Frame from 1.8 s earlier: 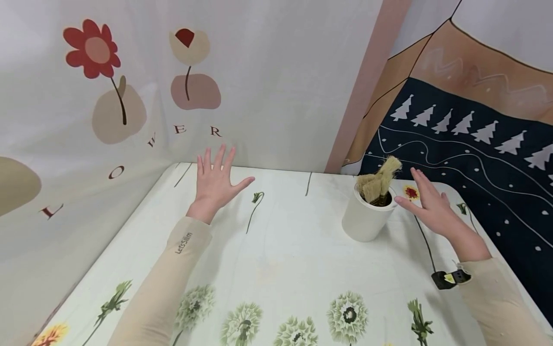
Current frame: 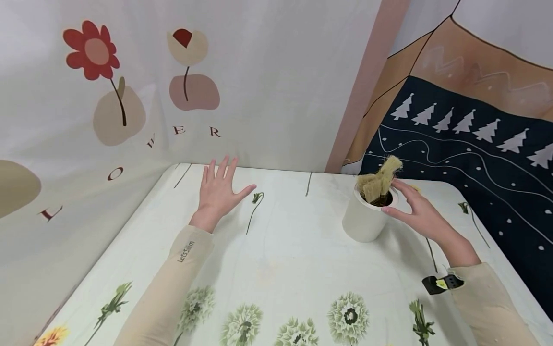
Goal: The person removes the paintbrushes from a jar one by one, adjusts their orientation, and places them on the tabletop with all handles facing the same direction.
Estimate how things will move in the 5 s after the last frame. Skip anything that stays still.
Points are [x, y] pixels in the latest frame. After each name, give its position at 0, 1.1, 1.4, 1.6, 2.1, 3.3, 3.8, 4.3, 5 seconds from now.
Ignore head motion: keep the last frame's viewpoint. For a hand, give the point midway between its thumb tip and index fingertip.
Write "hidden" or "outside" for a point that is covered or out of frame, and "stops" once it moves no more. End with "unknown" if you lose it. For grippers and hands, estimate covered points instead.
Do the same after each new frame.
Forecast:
left hand: [237, 172] [248, 178] [252, 180] [255, 181] [262, 181] [280, 177] [290, 176] [301, 174] [316, 178]

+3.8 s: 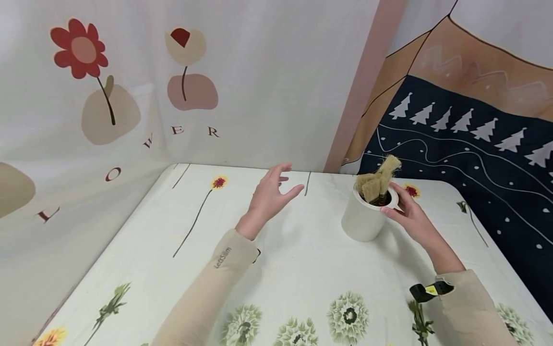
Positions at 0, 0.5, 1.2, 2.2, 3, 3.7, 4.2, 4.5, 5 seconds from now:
left hand: [289, 175] [300, 173] [315, 177] [339, 192] [353, 188] [362, 190] [362, 190] [363, 188] [365, 182]

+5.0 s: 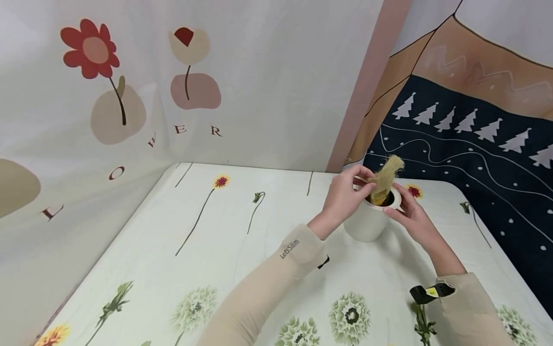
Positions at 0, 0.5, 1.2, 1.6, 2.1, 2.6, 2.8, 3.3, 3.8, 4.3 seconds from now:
orange-handled paintbrush: [378, 189] [379, 186] [376, 176] [369, 173] [352, 180] [333, 184] [330, 186] [320, 192] [315, 193] [314, 193]
left hand: [368, 182] [367, 174] [360, 160] [353, 154] [339, 158] [320, 161] [316, 162] [306, 167] [301, 167] [301, 164]

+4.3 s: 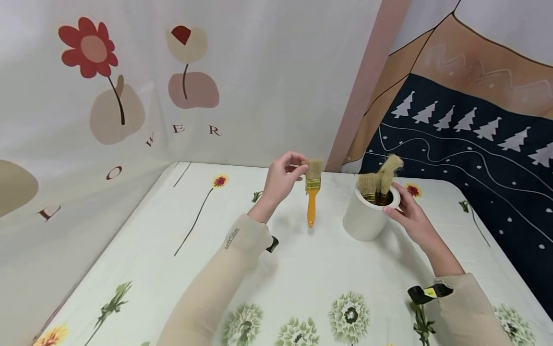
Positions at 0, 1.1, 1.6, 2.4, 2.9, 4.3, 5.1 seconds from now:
orange-handled paintbrush: [313, 192] [312, 210] [313, 219] [313, 225] stops
left hand: [300, 164] [299, 180] [301, 193] [298, 193] [302, 187] [334, 175] [356, 179]

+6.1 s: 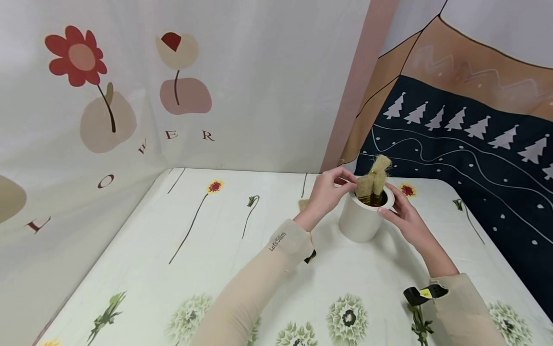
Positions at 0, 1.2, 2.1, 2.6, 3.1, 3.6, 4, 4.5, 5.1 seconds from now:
orange-handled paintbrush: [365, 187] [364, 181] [356, 167] [330, 172] [313, 179] [304, 183] [298, 190] [292, 198] [289, 209]
left hand: [349, 183] [350, 166] [335, 142] [313, 144] [296, 152] [287, 157] [280, 162] [275, 170] [272, 180]

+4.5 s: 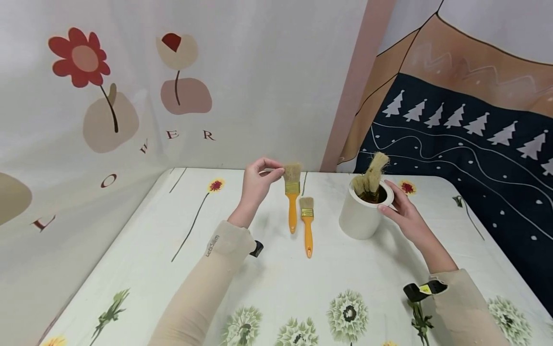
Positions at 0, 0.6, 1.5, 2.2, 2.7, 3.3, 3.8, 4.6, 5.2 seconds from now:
orange-handled paintbrush: [292, 196] [290, 207] [288, 221] [285, 228] stops
left hand: [275, 168] [272, 179] [271, 192] [270, 200] [271, 202] [273, 198] [270, 195] [271, 191] [275, 189]

